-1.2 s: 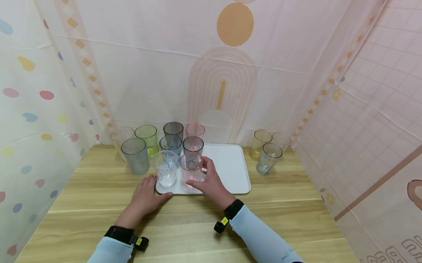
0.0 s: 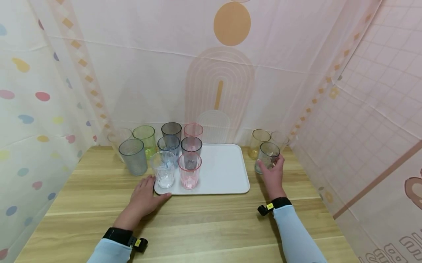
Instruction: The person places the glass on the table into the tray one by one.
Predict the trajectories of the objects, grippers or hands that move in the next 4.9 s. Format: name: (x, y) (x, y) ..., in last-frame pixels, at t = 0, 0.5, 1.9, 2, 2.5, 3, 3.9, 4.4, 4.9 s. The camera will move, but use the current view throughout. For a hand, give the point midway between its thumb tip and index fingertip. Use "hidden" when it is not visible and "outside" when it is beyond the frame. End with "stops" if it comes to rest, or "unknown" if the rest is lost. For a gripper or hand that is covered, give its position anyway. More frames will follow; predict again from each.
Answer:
light blue glass: (267, 157) (261, 160) (214, 142) stops
right hand: (257, 155) (250, 159) (205, 141) (205, 139) (204, 139) (203, 139) (248, 153) (268, 148) (266, 144)

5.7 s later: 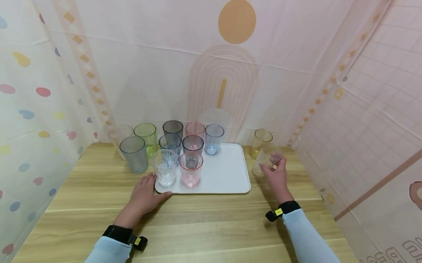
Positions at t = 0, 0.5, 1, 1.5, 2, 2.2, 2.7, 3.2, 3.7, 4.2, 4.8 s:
clear glass: (265, 161) (236, 159) (216, 156) (213, 156) (213, 156) (212, 155) (214, 152) stops
yellow glass: (260, 142) (260, 142) (260, 142) (260, 142) (260, 142) (260, 142) (260, 142) (260, 142) (261, 144) (261, 147) (251, 162)
right hand: (257, 159) (227, 154) (209, 150) (205, 151) (205, 152) (204, 152) (212, 153) (249, 151) (252, 138) (252, 141) (243, 157)

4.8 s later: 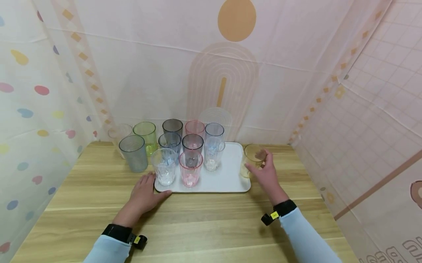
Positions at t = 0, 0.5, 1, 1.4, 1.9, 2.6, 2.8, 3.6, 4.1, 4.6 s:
yellow glass: (251, 161) (223, 169) (215, 170) stops
frosted blue-grey glass: (134, 153) (134, 153) (134, 153) (134, 153) (134, 153) (134, 153) (134, 153) (134, 154) (134, 166) (171, 196)
right hand: (243, 156) (216, 164) (206, 164) (206, 165) (206, 164) (220, 178) (226, 185) (228, 197) (227, 197) (215, 200)

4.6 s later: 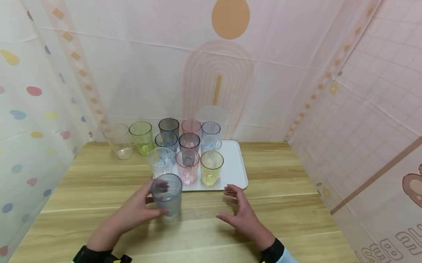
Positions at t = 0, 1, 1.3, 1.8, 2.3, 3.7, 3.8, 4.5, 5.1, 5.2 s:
frosted blue-grey glass: (168, 195) (202, 207) (212, 203) (233, 188) (238, 151) (229, 137) stops
left hand: (160, 195) (192, 207) (174, 196) (139, 187) (136, 189) (131, 188) (131, 188) (130, 187) (104, 160) (101, 152)
right hand: (212, 198) (194, 204) (203, 200) (225, 183) (229, 149) (221, 135) (222, 135) (230, 173) (226, 194) (226, 195)

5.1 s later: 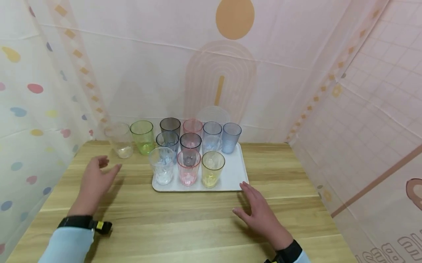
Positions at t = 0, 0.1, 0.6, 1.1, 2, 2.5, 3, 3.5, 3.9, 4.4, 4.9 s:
clear glass: (120, 140) (120, 140) (120, 141) (116, 151) (168, 199) (203, 207) (207, 209) (225, 204) (237, 186) (239, 162) (235, 152)
left hand: (105, 159) (102, 150) (108, 134) (104, 145) (158, 196) (192, 204) (185, 201) (152, 198) (147, 199) (144, 199) (143, 201)
right hand: (227, 195) (227, 196) (224, 200) (226, 199) (208, 200) (197, 205) (199, 205) (217, 199) (228, 181) (229, 157) (227, 146)

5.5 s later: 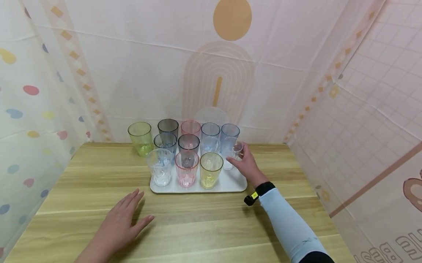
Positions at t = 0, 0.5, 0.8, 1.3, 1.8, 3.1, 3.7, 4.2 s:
green glass: (141, 139) (141, 139) (141, 139) (141, 139) (141, 139) (141, 140) (124, 166) (164, 202)
left hand: (141, 202) (140, 202) (138, 201) (137, 200) (120, 169) (129, 130) (112, 158) (153, 196)
right hand: (223, 150) (226, 151) (235, 164) (234, 193) (234, 200) (234, 201) (232, 200) (216, 199)

